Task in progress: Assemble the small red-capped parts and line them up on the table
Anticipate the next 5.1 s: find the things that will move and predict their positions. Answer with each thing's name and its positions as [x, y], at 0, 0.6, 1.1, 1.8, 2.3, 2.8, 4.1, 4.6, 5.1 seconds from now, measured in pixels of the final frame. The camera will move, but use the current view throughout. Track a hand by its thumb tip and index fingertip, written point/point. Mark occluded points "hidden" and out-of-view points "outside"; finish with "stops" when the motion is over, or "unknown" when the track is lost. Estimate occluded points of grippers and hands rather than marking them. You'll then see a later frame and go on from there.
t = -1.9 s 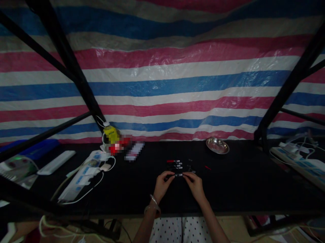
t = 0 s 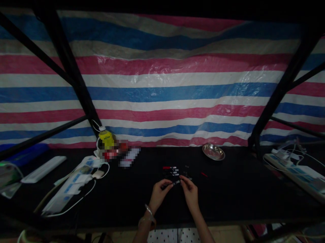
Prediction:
black pen with white label: [175, 183] [175, 181] [181, 176] [176, 176] [177, 180] hidden [171, 181] stops
left hand: [173, 184]/[173, 184] [173, 184]/[173, 182] [169, 178]/[170, 174] [172, 178]/[171, 175] [173, 182]/[173, 178] [181, 185]/[182, 178] [187, 186]/[192, 184] [188, 183]/[192, 181] [187, 182]/[192, 181]
right hand: [182, 181]/[180, 176] [178, 181]/[178, 176] [191, 175]/[193, 174] [180, 177]/[182, 177] [185, 178]/[184, 176] [191, 180]/[189, 176] [190, 182]/[189, 182] [193, 181]/[193, 175] [192, 183]/[190, 176]

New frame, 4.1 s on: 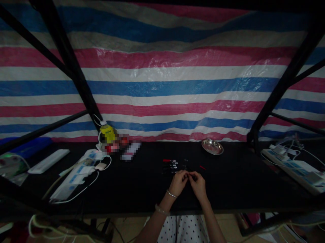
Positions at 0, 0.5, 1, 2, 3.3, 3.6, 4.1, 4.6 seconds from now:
small black pen cap: [188, 173] [188, 173] [188, 172] [190, 172] [184, 165] [179, 164] [173, 162] hidden
left hand: [186, 178]/[191, 176] [186, 175]/[191, 174] [186, 174]/[190, 174] [187, 175]/[190, 174] [169, 171]/[165, 164] [167, 170]/[164, 163] [165, 169]/[164, 165] [169, 169]/[169, 166]
right hand: [189, 174]/[188, 175] [191, 173]/[191, 168] [190, 175]/[189, 169] [191, 170]/[193, 171] [184, 166]/[186, 165] [180, 166]/[181, 164] [174, 165]/[173, 161] [173, 163]/[173, 159]

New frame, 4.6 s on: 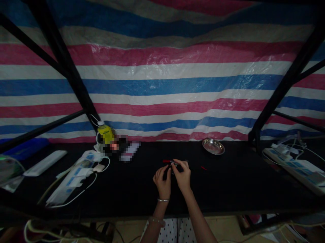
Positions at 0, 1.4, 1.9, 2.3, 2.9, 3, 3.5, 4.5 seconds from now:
left hand: [169, 170]/[169, 167] [163, 166]/[164, 170] [162, 167]/[162, 170] [162, 167]/[161, 170] [160, 165]/[160, 170] [162, 165]/[162, 169] [185, 175]/[190, 169] [185, 173]/[189, 174]
right hand: [174, 164]/[174, 160] [178, 169]/[178, 167] [177, 169]/[177, 168] [178, 169]/[177, 169] [198, 166]/[197, 164] [200, 167]/[199, 165] [195, 169]/[194, 167] [194, 173]/[192, 172]

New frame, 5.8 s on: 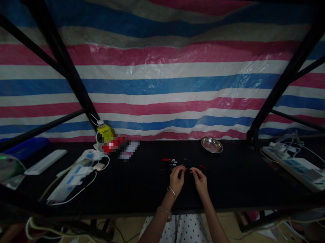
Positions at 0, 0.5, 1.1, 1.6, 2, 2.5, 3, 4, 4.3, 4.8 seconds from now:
small black pen cap: [187, 169] [182, 164] [176, 166] [175, 167] [175, 169] [181, 163] [177, 162] hidden hidden hidden
left hand: [183, 170]/[185, 171] [177, 168]/[177, 167] [172, 166]/[170, 165] [172, 170]/[170, 168] [174, 171]/[172, 169] [166, 169]/[162, 164] [165, 170]/[162, 163] [164, 167]/[163, 164] [167, 168]/[165, 163] [162, 160]/[164, 166]
right hand: [193, 170]/[190, 170] [186, 163]/[183, 163] [180, 164]/[180, 165] [179, 165]/[179, 166] [177, 167]/[179, 168] [183, 162]/[184, 164] [179, 160]/[178, 162] [169, 160]/[167, 156] [169, 159]/[169, 156] [175, 159]/[175, 157]

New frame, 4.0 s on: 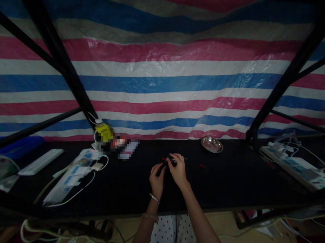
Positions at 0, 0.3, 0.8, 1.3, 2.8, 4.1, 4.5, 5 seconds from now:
black pen with white label: [165, 164] [167, 164] [170, 160] [171, 163] stops
small black pen cap: [186, 159] hidden hidden hidden [186, 158] [190, 170] [189, 170] [187, 165]
left hand: [164, 167]/[163, 164] [167, 168]/[165, 163] [162, 160]/[165, 166] [162, 162]/[163, 164] [167, 160]/[168, 160] [187, 170]/[190, 171] [185, 173]/[192, 167] [174, 165]/[177, 161]
right hand: [170, 159]/[168, 155] [170, 158]/[169, 156] [176, 158]/[175, 156] [175, 163]/[175, 162] [189, 164]/[188, 158] [191, 172]/[188, 172] [191, 172]/[188, 170] [190, 166]/[189, 167]

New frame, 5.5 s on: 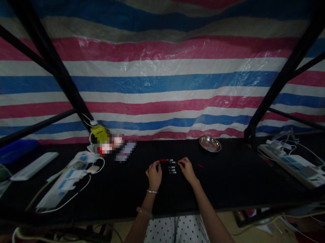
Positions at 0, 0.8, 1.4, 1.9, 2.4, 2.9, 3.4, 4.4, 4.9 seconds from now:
black pen with white label: [170, 162] [163, 160] [167, 161] [169, 160] [169, 160] [169, 160] [169, 160] [173, 159] [174, 156]
left hand: [159, 165]/[160, 162] [162, 164]/[162, 163] [162, 165]/[163, 163] [154, 170]/[156, 166] [157, 170]/[159, 169] [170, 167]/[171, 165] [171, 167]/[173, 166] [176, 160]/[177, 160] [171, 154]/[168, 150]
right hand: [179, 163]/[177, 163] [164, 155]/[162, 151] [171, 157]/[170, 155] [180, 158]/[181, 156] [176, 161]/[176, 159] [176, 162]/[175, 159] [176, 162]/[176, 160] [189, 157]/[190, 155] [183, 158]/[184, 157]

